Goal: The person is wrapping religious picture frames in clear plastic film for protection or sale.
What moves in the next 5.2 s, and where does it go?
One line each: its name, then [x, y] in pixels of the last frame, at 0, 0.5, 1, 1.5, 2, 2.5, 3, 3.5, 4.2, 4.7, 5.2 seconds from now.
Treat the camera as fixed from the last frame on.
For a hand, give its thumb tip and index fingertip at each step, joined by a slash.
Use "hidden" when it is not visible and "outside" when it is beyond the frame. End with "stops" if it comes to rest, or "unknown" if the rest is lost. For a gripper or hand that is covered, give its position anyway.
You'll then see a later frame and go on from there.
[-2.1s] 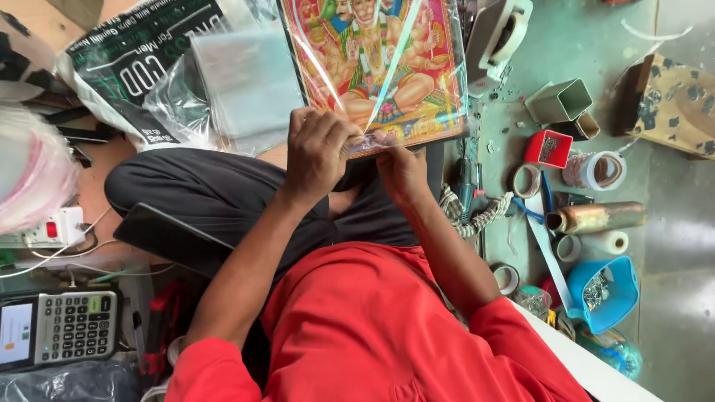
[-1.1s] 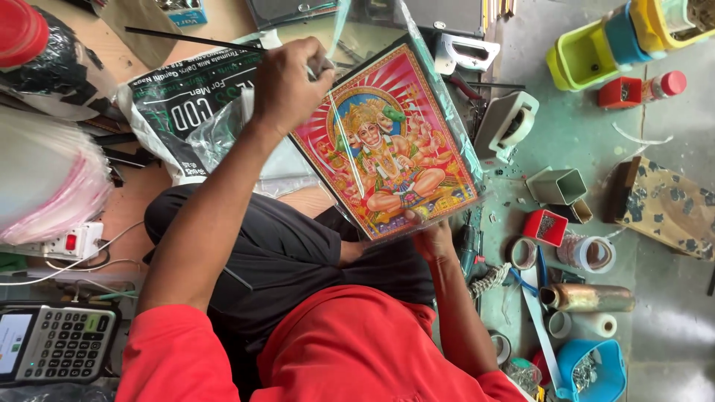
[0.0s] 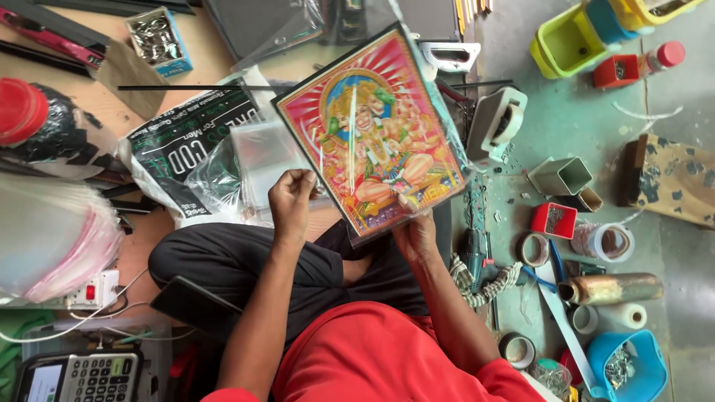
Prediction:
framed Hanuman picture: [371, 132] [357, 135] [366, 109] [370, 122] [367, 102] [420, 94] [429, 95] [429, 96] [433, 98] [411, 119] [381, 117]
clear plastic sleeve: [369, 125] [357, 132] [366, 107] [370, 119] [368, 103] [420, 96] [432, 105] [433, 108] [437, 119] [417, 136] [384, 126]
left hand: [313, 173]/[314, 176] [410, 194]/[387, 149] [398, 188]/[392, 185] [347, 164]/[344, 162] [365, 157]/[359, 158] [446, 184]/[439, 170] [395, 192]/[388, 190] [412, 218]/[413, 200] [377, 193]/[383, 202] [349, 173]/[359, 180] [363, 138]/[360, 147]
right hand: [402, 199]/[407, 179] [387, 204]/[383, 204] [382, 187]/[389, 165] [379, 188]/[374, 153] [375, 172]/[388, 140] [430, 176]/[434, 160] [458, 161]/[451, 144] [450, 159]/[445, 148] [461, 155]/[454, 140] [445, 165]/[439, 152] [423, 164]/[396, 154]

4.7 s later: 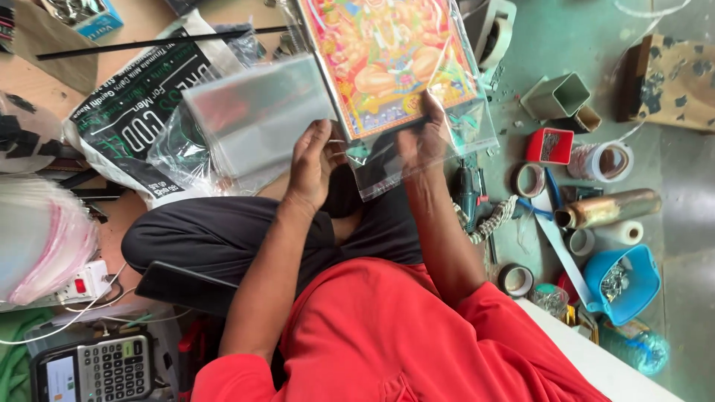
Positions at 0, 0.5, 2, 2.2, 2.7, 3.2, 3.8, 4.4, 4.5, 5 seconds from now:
framed Hanuman picture: [388, 45] [348, 49] [310, 174] [314, 178] [317, 200] [315, 202] [303, 206] [330, 205] [333, 196] [280, 160]
clear plastic sleeve: [395, 67] [353, 61] [296, 177] [300, 182] [307, 203] [305, 205] [297, 205] [326, 205] [330, 195] [278, 152]
left hand: [321, 124]/[333, 130] [327, 80]/[326, 93] [195, 183]/[192, 170] [199, 181]/[199, 175] [209, 224]/[210, 230] [211, 224]/[214, 232] [241, 234]/[232, 213] [228, 221]/[227, 214] [218, 191]/[219, 186] [213, 68]/[217, 74]
right hand: [431, 97]/[423, 82] [405, 101]/[373, 92] [394, 122]/[389, 119] [410, 116]/[402, 120] [421, 158]/[415, 170] [338, 195]/[334, 187] [343, 191]/[348, 177] [411, 196]/[421, 184] [417, 213]/[422, 200] [489, 83]/[488, 77]

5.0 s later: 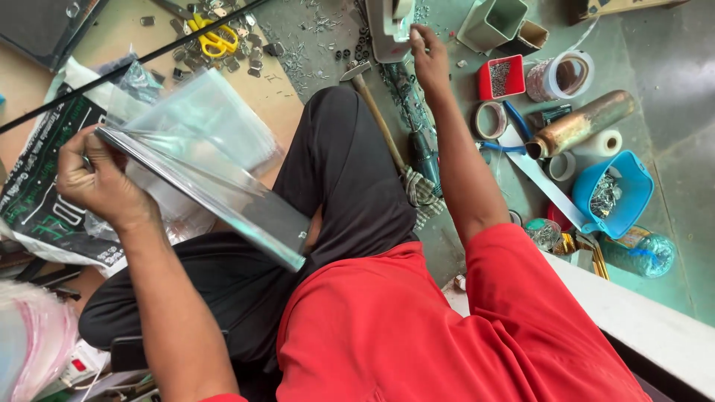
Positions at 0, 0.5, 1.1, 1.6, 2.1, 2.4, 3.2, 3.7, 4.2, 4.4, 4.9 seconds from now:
framed Hanuman picture: [212, 195] [216, 195] [237, 193] [232, 202] [237, 201] [240, 199] [220, 184] [225, 187] [248, 173] [243, 173] [229, 177]
clear plastic sleeve: [207, 188] [212, 187] [235, 185] [230, 198] [236, 197] [238, 194] [218, 179] [223, 183] [246, 168] [242, 169] [227, 173]
left hand: [93, 130]/[104, 132] [103, 126]/[116, 122] [139, 113]/[149, 103] [140, 119]/[152, 110] [141, 123]/[152, 112] [145, 119]/[155, 109] [122, 108]/[132, 104] [123, 109]/[134, 105] [150, 94]/[146, 87] [149, 94]/[151, 85] [146, 94]/[162, 102]
right hand: [415, 33]/[413, 25] [413, 52]/[409, 60] [250, 122]/[253, 132] [187, 159]/[211, 157] [217, 153]/[246, 147] [194, 155]/[229, 146] [430, 34]/[428, 28] [417, 49]/[410, 53] [350, 118]/[347, 123] [258, 226]/[269, 234] [235, 250]/[261, 248]

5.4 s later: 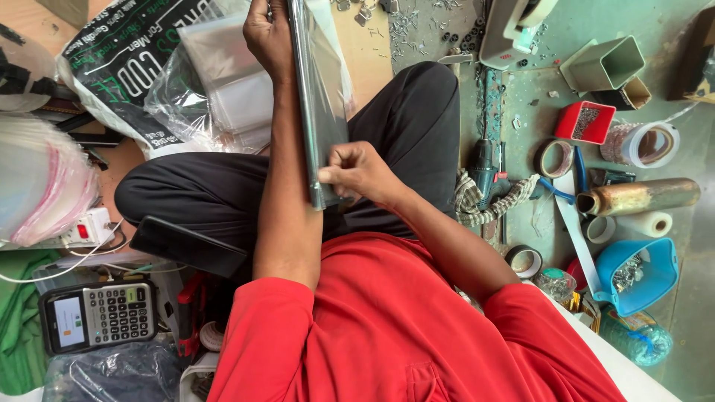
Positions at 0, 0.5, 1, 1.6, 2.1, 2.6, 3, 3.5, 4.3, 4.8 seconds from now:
framed Hanuman picture: [321, 103] [339, 80] [339, 132] [326, 153] [322, 164] [339, 170] [342, 174] [350, 160] [344, 188] [319, 158]
clear plastic sleeve: [321, 98] [340, 76] [331, 122] [322, 136] [325, 149] [339, 170] [338, 173] [340, 156] [339, 190] [316, 158]
left hand: outside outside [297, 17]/[284, 34] [312, 60]/outside [361, 69]/[334, 75] [405, 116]/[400, 123] [380, 146]/[387, 141] [406, 161]/[415, 133] [348, 256]/[383, 238] [325, 234]/[355, 225]
right hand: [318, 173]/[342, 180] [355, 155]/[373, 117] [397, 145]/[403, 135] [361, 129]/[376, 108] [367, 142]/[375, 123] [394, 161]/[421, 123] [390, 185]/[390, 155] [405, 177]/[416, 152] [538, 45]/[530, 50] [530, 65]/[529, 64]

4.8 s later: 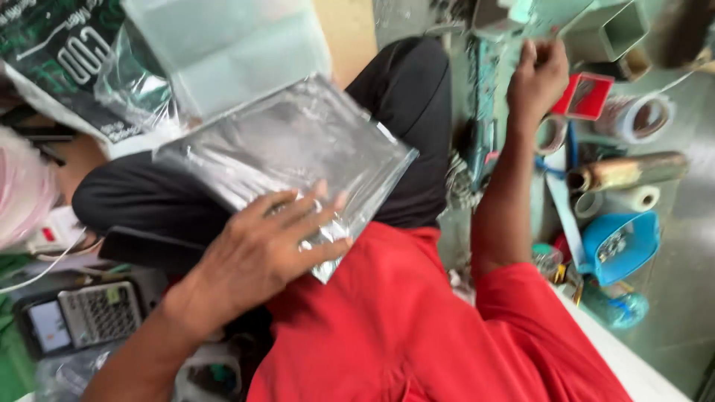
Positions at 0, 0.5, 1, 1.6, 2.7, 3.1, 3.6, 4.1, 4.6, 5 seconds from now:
framed Hanuman picture: [296, 168] [279, 170] [287, 162] [291, 112] [290, 150] [295, 137] [301, 144] [306, 141] [311, 134] [312, 135]
clear plastic sleeve: [293, 168] [277, 171] [285, 162] [291, 112] [287, 149] [293, 137] [298, 143] [303, 141] [308, 134] [310, 135]
left hand: [309, 248]/[339, 236] [299, 229]/[339, 242] [308, 231]/[337, 236] [371, 141]/[365, 119] [227, 53]/[230, 51] [235, 38]/[237, 38] [240, 34]/[248, 33] [244, 26]/[260, 40] [261, 18]/[272, 29] [257, 32]/[271, 36]
right hand: [516, 43]/[516, 42] [330, 214]/[336, 220] [327, 220]/[347, 196] [369, 149]/[384, 122] [513, 59]/[516, 50] [537, 2]/[528, 4] [534, 41]/[539, 44] [283, 47]/[293, 70] [272, 66]/[305, 76] [296, 76]/[340, 78]

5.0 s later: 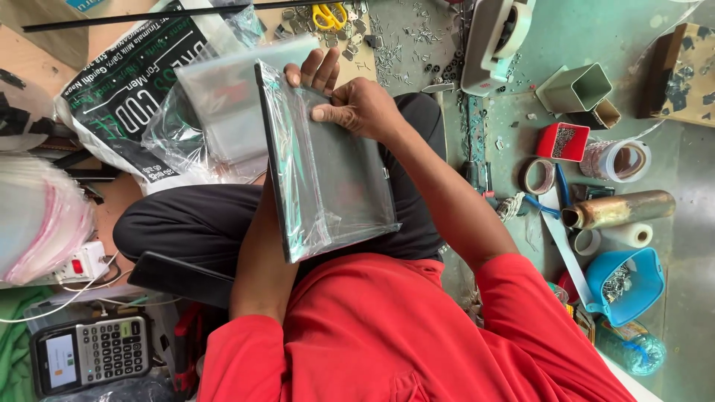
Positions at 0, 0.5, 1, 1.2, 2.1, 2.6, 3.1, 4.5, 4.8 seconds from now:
framed Hanuman picture: [326, 168] [331, 159] [285, 59] [235, 6] hidden hidden hidden hidden hidden
clear plastic sleeve: [324, 168] [331, 159] [285, 59] [235, 6] hidden hidden hidden hidden hidden
clear plastic sleeve: hidden hidden hidden hidden [257, 98] [249, 103] [239, 57] [474, 105] [444, 86]
left hand: [285, 84]/[296, 87] [275, 69]/[297, 67] [194, 60]/[196, 57] [155, 42]/[156, 30] [193, 106]/[190, 108] [190, 114]/[198, 119] [213, 132]/[192, 129] [385, 102]/[387, 102] [383, 99]/[375, 108]
right hand: [314, 119]/[350, 121] [358, 159]/[370, 151] [360, 90]/[353, 96] [318, 48]/[311, 51] [292, 114]/[287, 88] [278, 84]/[286, 84] outside/[287, 1] [582, 66]/[572, 71] [458, 125]/[466, 102]

